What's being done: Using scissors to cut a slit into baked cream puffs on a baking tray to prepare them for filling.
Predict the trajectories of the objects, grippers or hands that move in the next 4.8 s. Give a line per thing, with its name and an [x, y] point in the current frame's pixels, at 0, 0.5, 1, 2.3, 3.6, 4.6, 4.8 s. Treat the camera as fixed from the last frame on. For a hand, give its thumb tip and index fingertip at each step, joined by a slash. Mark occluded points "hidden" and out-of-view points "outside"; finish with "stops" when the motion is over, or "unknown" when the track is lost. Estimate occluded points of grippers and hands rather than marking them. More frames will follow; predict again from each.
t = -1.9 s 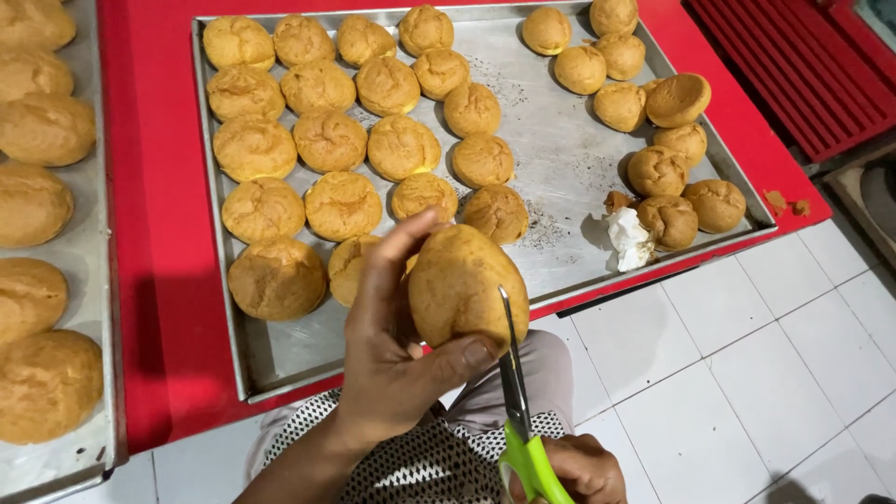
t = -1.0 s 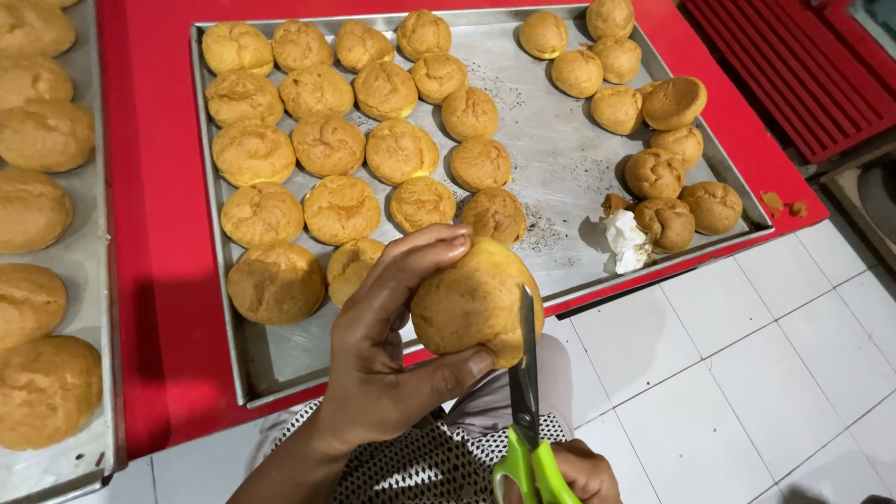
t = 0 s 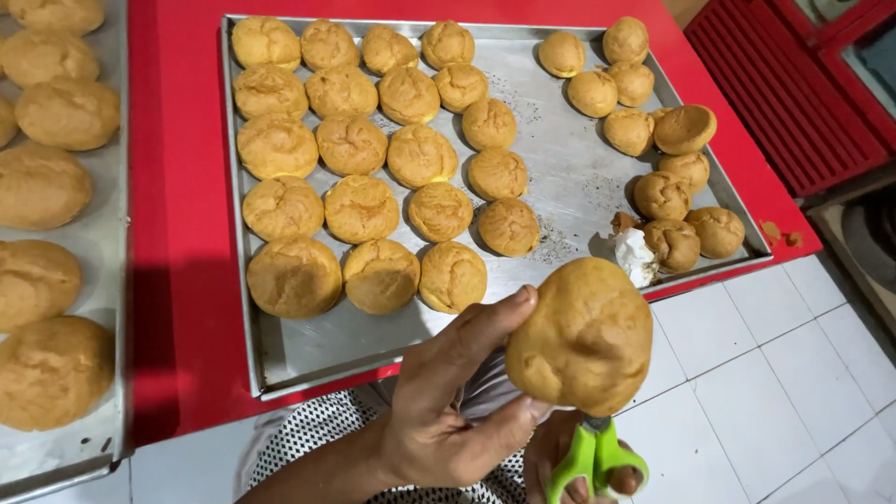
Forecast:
green-handled scissors: [596, 423] [542, 431] [539, 437] [577, 406] [536, 411] [524, 443] [507, 443]
large golden cream puff: [580, 336] [528, 316] [509, 303] [543, 313] [502, 318] [453, 275] [460, 275]
left hand: [526, 401]/[524, 297] [531, 389]/[489, 251] [507, 379]/[497, 258] [490, 390]/[527, 282] [488, 373]/[492, 280] [452, 300]/[426, 219] [444, 300]/[435, 225]
right hand: [625, 489]/[578, 485] [524, 478]/[523, 485] [515, 482]/[518, 487] [624, 474]/[580, 463] [541, 486]/[549, 454] outside outside/[524, 496]

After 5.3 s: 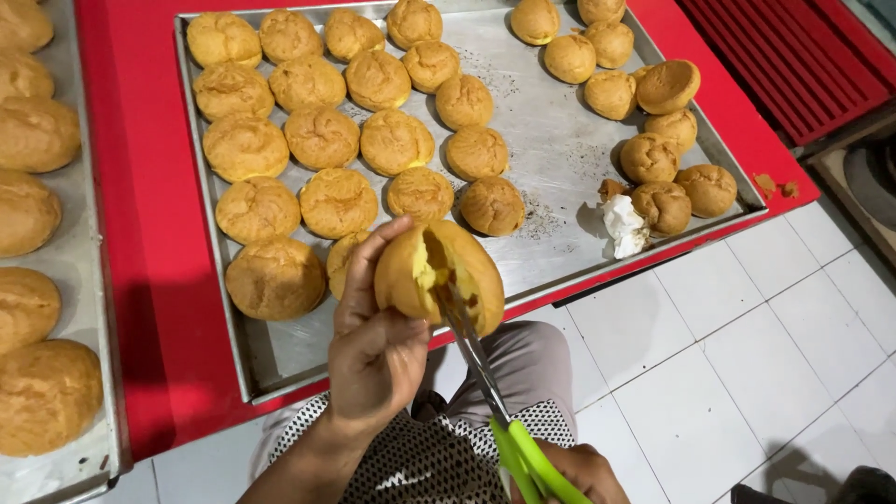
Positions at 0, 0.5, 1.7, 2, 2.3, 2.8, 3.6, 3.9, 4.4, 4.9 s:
green-handled scissors: [498, 412] [493, 403] [670, 366] [680, 355] [692, 327] [689, 309] stops
large golden cream puff: [438, 277] [454, 290] [522, 260] [512, 267] stops
left hand: [416, 332]/[404, 223] [417, 348]/[423, 242] [539, 285]/[543, 227] [528, 254]/[529, 222] [485, 109]/[487, 86] [462, 142]/[477, 104] [390, 113]/[426, 72] [466, 168]/[478, 118] [432, 219]/[514, 182] [479, 214]/[518, 168]
right hand: [531, 496]/[506, 452] [521, 485]/[503, 474] [680, 452]/[634, 412] [693, 435]/[639, 412] [693, 409]/[651, 393] [688, 383]/[650, 363] [689, 384]/[646, 375] [683, 382]/[643, 373] [684, 384]/[641, 374] [683, 390]/[642, 371]

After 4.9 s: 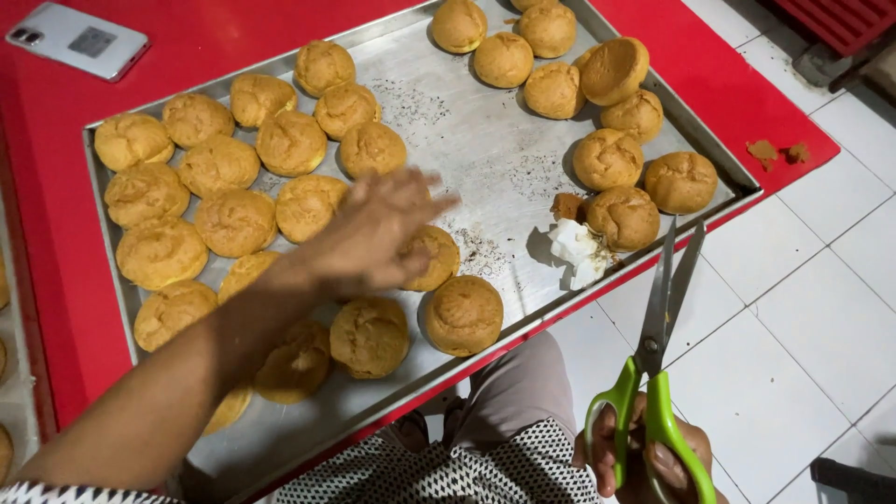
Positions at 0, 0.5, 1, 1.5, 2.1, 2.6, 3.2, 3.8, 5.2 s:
green-handled scissors: [651, 347] [697, 329] [754, 312] [818, 254] [859, 175] [839, 157] [819, 152] [807, 153] [799, 149]
metal baking tray: [409, 216] [409, 216] [403, 223] [385, 220] [408, 211] [410, 214] [390, 215] stops
small flat-bottomed cream puff: [613, 70] [613, 70] [613, 70] [613, 70] [613, 70] [613, 70] [633, 100] [508, 172] [518, 218]
left hand: [421, 261]/[457, 201] [465, 202]/[470, 161] [556, 334]/[539, 352] [506, 350]/[498, 369] [657, 410]/[686, 366] [866, 478]/outside [634, 138]/[643, 75] [508, 150]/[517, 133] [557, 212]/[552, 191]
right hand: [651, 444]/[607, 423] [686, 414]/[641, 389] [737, 390]/[683, 365] [771, 296]/[735, 277] [804, 201]/[776, 183] [780, 178]/[760, 181] [763, 178]/[744, 187] [751, 175]/[732, 184] [744, 175]/[729, 184]

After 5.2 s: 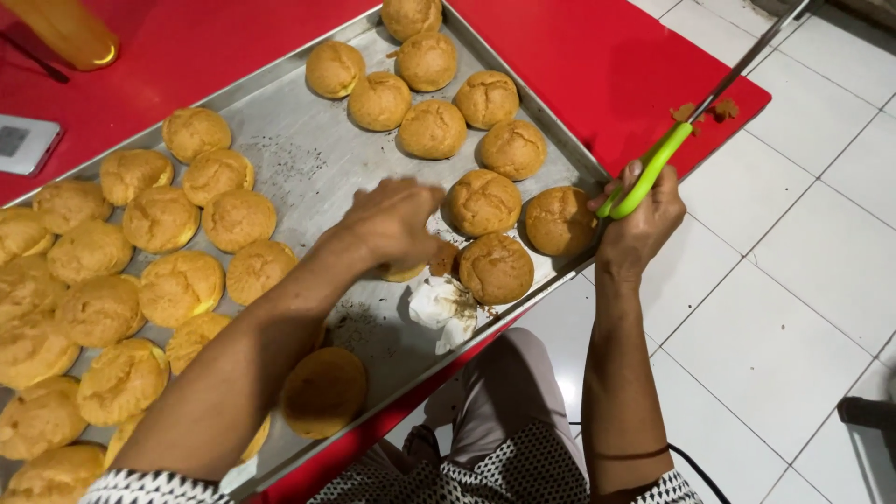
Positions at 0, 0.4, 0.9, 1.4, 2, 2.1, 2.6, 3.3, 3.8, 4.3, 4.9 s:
green-handled scissors: [693, 118] [690, 117] [688, 115] [679, 116] [687, 109] [686, 114] [687, 120] [678, 128] [676, 131] [673, 128] [664, 130]
brown-bottomed cream puff: [483, 203] [490, 200] [272, 240] [234, 315] [420, 267] [479, 208] [453, 184] stops
left hand: [438, 242]/[439, 215] [511, 216]/[492, 165] [280, 256]/[252, 194] [245, 345]/[225, 279] [429, 294]/[414, 220] [493, 242]/[468, 180] [445, 96]/[414, 71] [334, 47]/[322, 25] [354, 80]/[348, 44] [366, 78]/[341, 58] [365, 81]/[334, 65]
right hand: [639, 158]/[630, 170] [637, 158]/[627, 170] [635, 160]/[625, 170] [630, 162]/[619, 171] [636, 157]/[623, 168] [636, 156]/[626, 169] [634, 161]/[626, 175] [625, 172]/[619, 176] [621, 173]/[613, 181] [618, 173]/[612, 179] [614, 180]/[611, 178]

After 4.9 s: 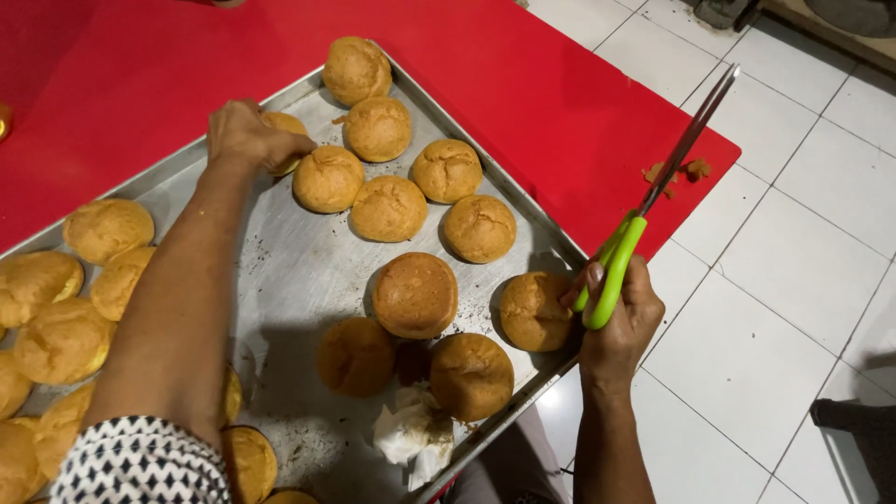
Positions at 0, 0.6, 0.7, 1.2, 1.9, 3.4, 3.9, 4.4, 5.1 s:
green-handled scissors: [643, 211] [640, 214] [640, 213] [634, 214] [634, 214] [621, 206] [622, 204] stops
small slit cream puff: [279, 143] [274, 143] [274, 140] [278, 141] [317, 139] [240, 212] stops
round golden cream puff: [328, 179] [328, 179] [328, 179] [328, 179] [328, 179] [328, 179] [328, 179] [328, 179] [289, 212]
left hand: [309, 150]/[272, 135] [287, 172]/[252, 92] [286, 163]/[263, 91] [264, 134]/[247, 156] [313, 117]/[268, 100] [285, 146]/[292, 151] [260, 143]/[265, 147] [303, 193]/[322, 141] [235, 147]/[318, 176]
right hand: [594, 267]/[590, 262] [593, 273]/[591, 264] [591, 273]/[589, 265] [585, 267]/[584, 264] [589, 274]/[586, 265] [578, 258]/[576, 264] [580, 260]/[577, 262] [581, 262]/[578, 266] [590, 263]/[587, 267]

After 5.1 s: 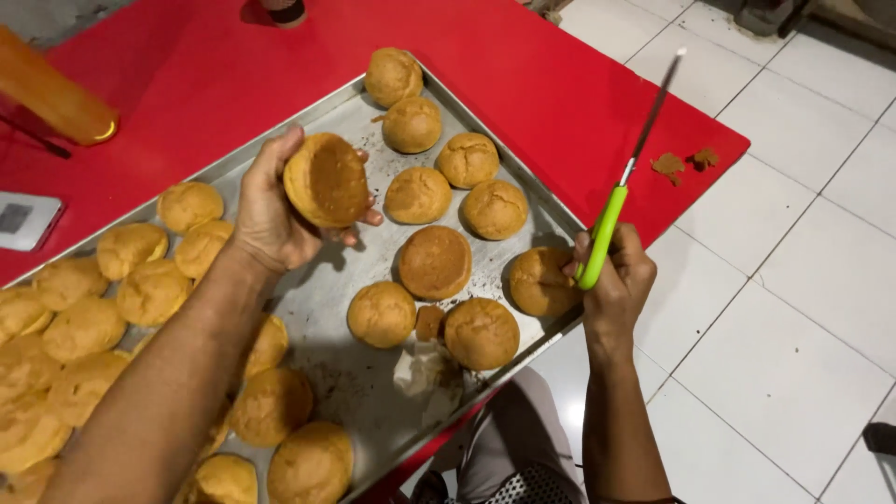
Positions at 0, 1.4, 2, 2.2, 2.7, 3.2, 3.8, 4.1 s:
green-handled scissors: [623, 182] outside outside outside outside outside outside outside
round golden cream puff: [326, 181] [389, 389] [433, 418] [432, 418] [431, 392] [418, 423] [415, 407] [401, 409]
left hand: [287, 122]/[351, 152] [287, 391]/[361, 350] [368, 406]/[412, 369] [370, 403]/[412, 373] [355, 378]/[395, 354] [360, 416]/[379, 380] [321, 410]/[397, 365] [332, 402]/[351, 390]
right hand: [586, 234]/[586, 240] outside outside outside outside outside outside outside

